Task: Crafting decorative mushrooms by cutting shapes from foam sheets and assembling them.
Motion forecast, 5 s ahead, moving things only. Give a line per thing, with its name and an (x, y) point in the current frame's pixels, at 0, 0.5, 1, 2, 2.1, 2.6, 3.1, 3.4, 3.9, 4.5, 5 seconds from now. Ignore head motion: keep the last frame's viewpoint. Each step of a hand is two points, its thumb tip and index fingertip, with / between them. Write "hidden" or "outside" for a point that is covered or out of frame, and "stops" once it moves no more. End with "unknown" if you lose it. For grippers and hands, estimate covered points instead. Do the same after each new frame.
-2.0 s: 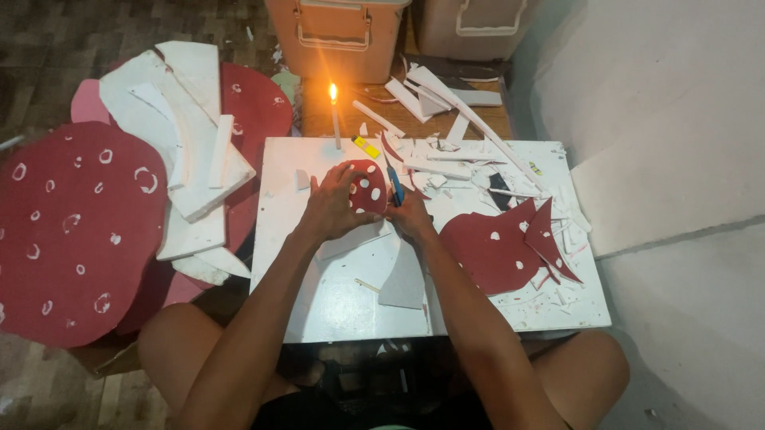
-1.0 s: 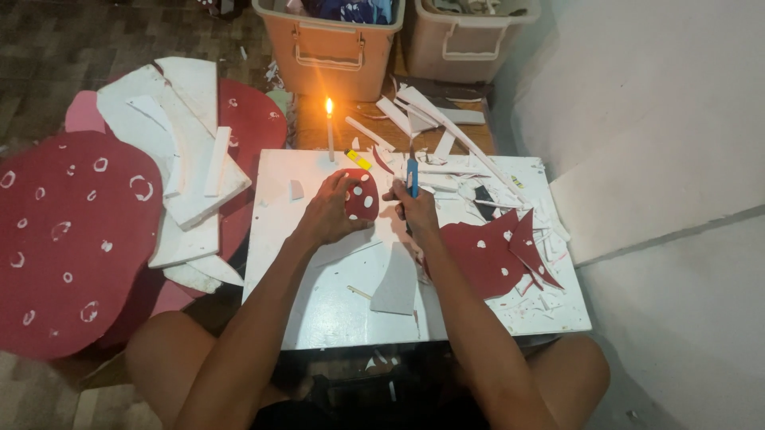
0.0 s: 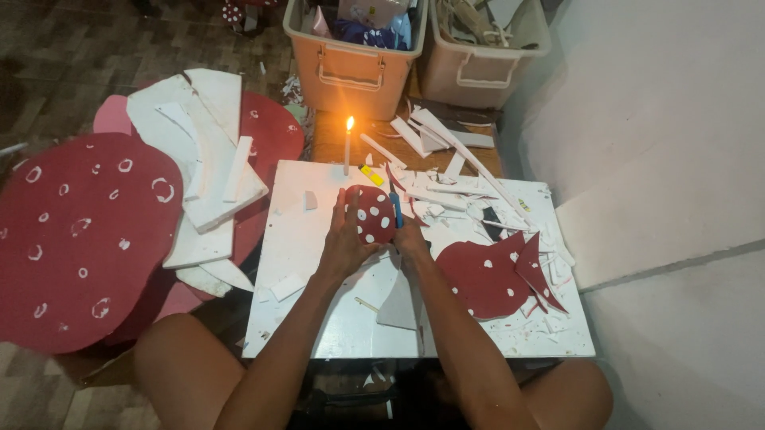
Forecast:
small red foam mushroom cap with white dots: (369, 215) (353, 200) (354, 216) (341, 205) (341, 205) (340, 203) (341, 203) (341, 203) (342, 202) (340, 203) (330, 200)
blue utility knife: (396, 207) (417, 211) (419, 212) (408, 233) (407, 232) (403, 231) (396, 235) (396, 242) (398, 244) (394, 247) (400, 260)
left hand: (383, 243)/(357, 189) (373, 229)/(322, 179) (364, 225)/(351, 215) (358, 212)/(341, 203) (360, 212)/(341, 203) (357, 211)/(341, 203) (357, 211)/(341, 202) (357, 210)/(341, 201) (357, 209)/(342, 200) (356, 209)/(340, 201) (344, 206)/(330, 202)
right hand: (385, 226)/(381, 225) (404, 205)/(398, 202) (394, 217)/(396, 211) (407, 242)/(409, 225) (407, 241)/(409, 224) (402, 238)/(403, 226) (394, 241)/(397, 234) (396, 251)/(399, 240) (395, 251)/(398, 238) (394, 255)/(395, 255) (403, 267)/(400, 268)

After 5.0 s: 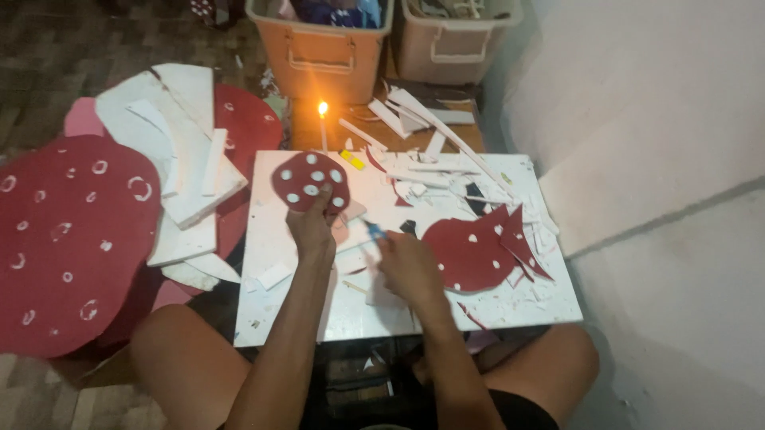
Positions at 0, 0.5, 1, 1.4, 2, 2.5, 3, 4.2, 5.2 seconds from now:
small red foam mushroom cap with white dots: (311, 184) (325, 190) (319, 194) (325, 202) (338, 201) (311, 233) (332, 234) (345, 236) (339, 234)
blue utility knife: (375, 233) (386, 193) (353, 212) (380, 217) (406, 201) (376, 217) stops
black sandpaper piece: (475, 198) (475, 198) (475, 198) (475, 198) (475, 198) (475, 198) (474, 203) (362, 197) (357, 193)
left hand: (325, 189)/(311, 186) (327, 200)/(325, 192) (327, 204)/(317, 196) (334, 211)/(325, 208) (314, 209)/(308, 204) (287, 215)/(290, 215) (332, 218)/(322, 214) (351, 220)/(344, 211) (344, 216)/(337, 211)
right hand: (384, 244)/(382, 246) (390, 208)/(392, 207) (379, 229)/(387, 217) (380, 221)/(391, 217) (407, 209)/(417, 209) (411, 236)/(420, 229) (475, 200)/(484, 199) (368, 209)/(357, 197) (367, 201)/(356, 197)

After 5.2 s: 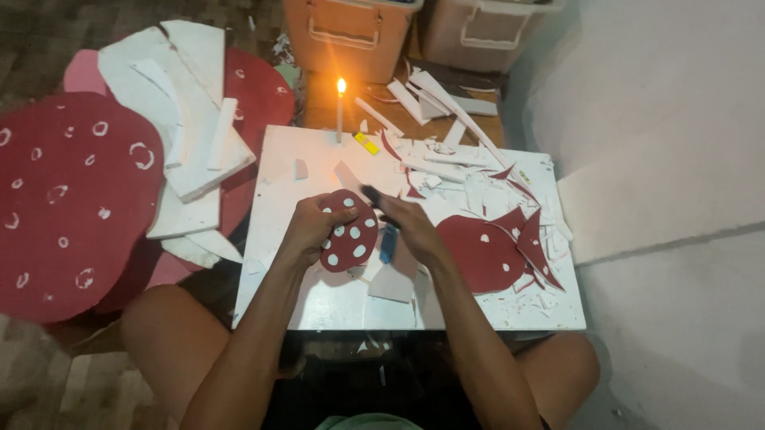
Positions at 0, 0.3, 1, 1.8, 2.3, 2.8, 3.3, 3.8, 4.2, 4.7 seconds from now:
small red foam mushroom cap with white dots: (345, 231) (339, 218) (351, 224) (328, 205) (322, 193) (332, 191) (326, 187) (329, 188) (323, 185) (357, 207)
black sandpaper piece: (373, 196) (374, 215) (381, 188) (358, 246) (361, 239) (381, 191) (370, 228) (368, 213) (371, 178) (405, 187)
left hand: (353, 212)/(345, 205) (341, 194)/(332, 191) (355, 202)/(345, 195) (317, 186)/(305, 184) (304, 182)/(292, 182) (324, 187)/(319, 190) (322, 185)/(311, 184) (325, 190)/(313, 190) (320, 189)/(312, 186) (348, 192)/(331, 175)
right hand: (379, 199)/(367, 193) (374, 219)/(372, 199) (378, 165)/(360, 170) (367, 239)/(359, 222) (374, 240)/(363, 225) (392, 180)/(375, 164) (383, 226)/(365, 214) (377, 207)/(368, 189) (369, 168)/(365, 159) (392, 188)/(392, 180)

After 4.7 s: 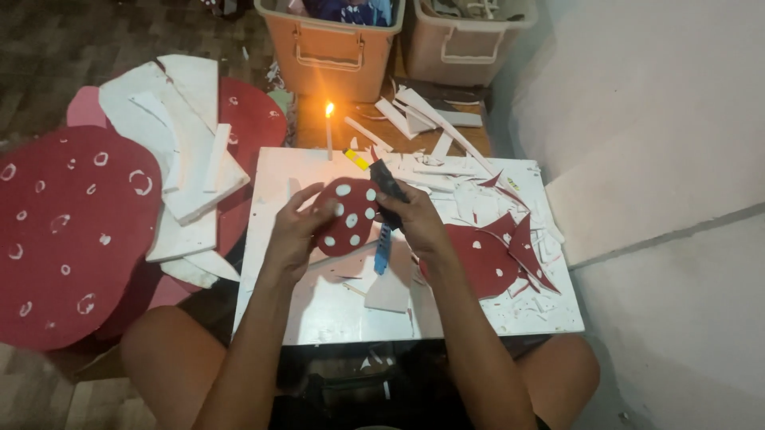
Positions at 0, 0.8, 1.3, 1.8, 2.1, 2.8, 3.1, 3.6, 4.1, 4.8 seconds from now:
small red foam mushroom cap with white dots: (345, 216) (340, 210) (333, 199) (332, 192) (326, 189) (317, 185) (341, 190) (330, 183) (335, 186) (328, 180)
black sandpaper piece: (387, 193) (390, 209) (385, 201) (365, 189) (377, 221) (354, 213) (382, 194) (381, 203) (382, 189) (373, 181)
left hand: (334, 202)/(319, 187) (338, 194)/(325, 186) (326, 184)/(314, 178) (322, 181)/(311, 176) (312, 180)/(299, 176) (302, 178)/(290, 178) (330, 189)/(317, 187) (319, 186)/(312, 181) (333, 196)/(329, 194) (329, 191)/(329, 190)
right hand: (378, 196)/(377, 188) (405, 206)/(388, 200) (396, 200)/(382, 185) (373, 191)/(369, 171) (386, 217)/(383, 194) (362, 217)/(363, 195) (396, 195)/(387, 178) (391, 195)/(386, 173) (395, 188)/(376, 172) (373, 189)/(366, 173)

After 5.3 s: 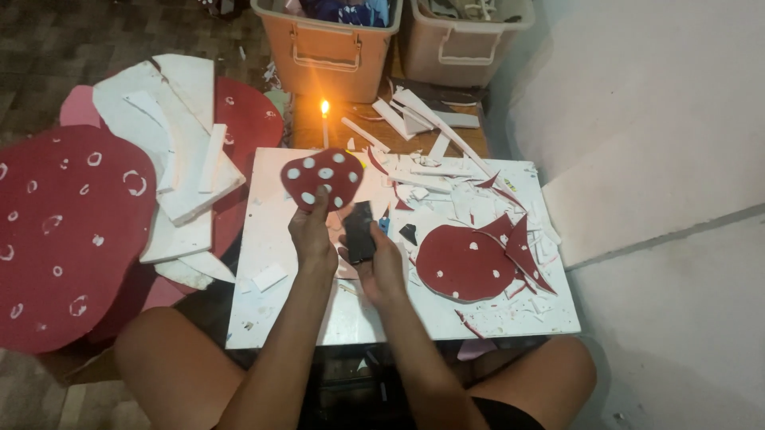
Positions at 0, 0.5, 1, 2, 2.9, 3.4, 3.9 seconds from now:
small red foam mushroom cap with white dots: (322, 179) (322, 207) (296, 255) (344, 241) (325, 236) (333, 246) (336, 223)
black sandpaper piece: (359, 232) (394, 217) (453, 210) stops
left hand: (323, 189)/(322, 187) (318, 215)/(315, 215) (293, 255)/(281, 246) (316, 226)/(324, 231) (296, 235)/(297, 234) (305, 248)/(313, 247) (283, 243)/(265, 231)
right hand: (375, 222)/(357, 225) (403, 203)/(391, 208) (452, 226)/(453, 233) (377, 244)/(373, 245) (372, 239)/(364, 236) (360, 247)/(356, 250) (370, 234)/(361, 233)

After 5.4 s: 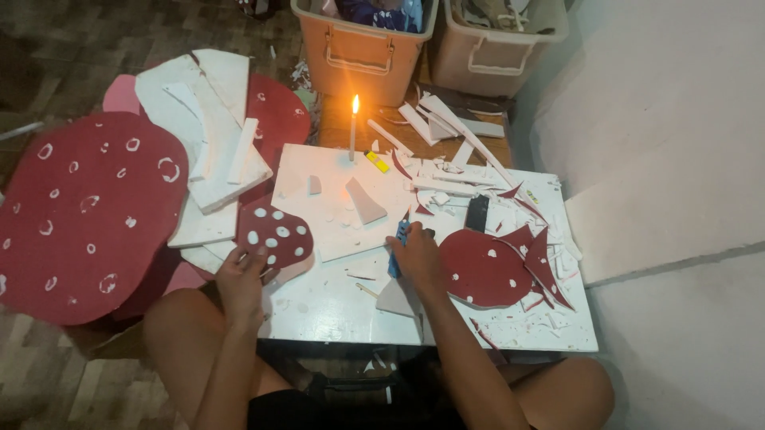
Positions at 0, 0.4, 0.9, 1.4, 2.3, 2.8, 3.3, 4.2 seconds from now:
small red foam mushroom cap with white dots: (275, 235) (304, 250) (353, 228) (371, 190) (369, 202) (309, 213) (307, 203) (301, 214)
tapered white foam stem piece: (365, 202) (365, 202) (365, 202) (365, 202) (361, 197) (360, 196) (401, 194) (401, 194)
left hand: (262, 249)/(253, 240) (293, 248)/(288, 222) (329, 233)/(330, 226) (303, 208)/(292, 196) (337, 250)/(340, 197) (294, 236)/(297, 220) (293, 221)/(294, 211) (286, 232)/(290, 223)
right hand: (388, 238)/(408, 234) (398, 225)/(412, 220) (385, 218)/(380, 225) (410, 187)/(408, 193) (399, 207)/(397, 206) (367, 221)/(373, 201) (378, 247)/(367, 228) (377, 240)/(382, 239)

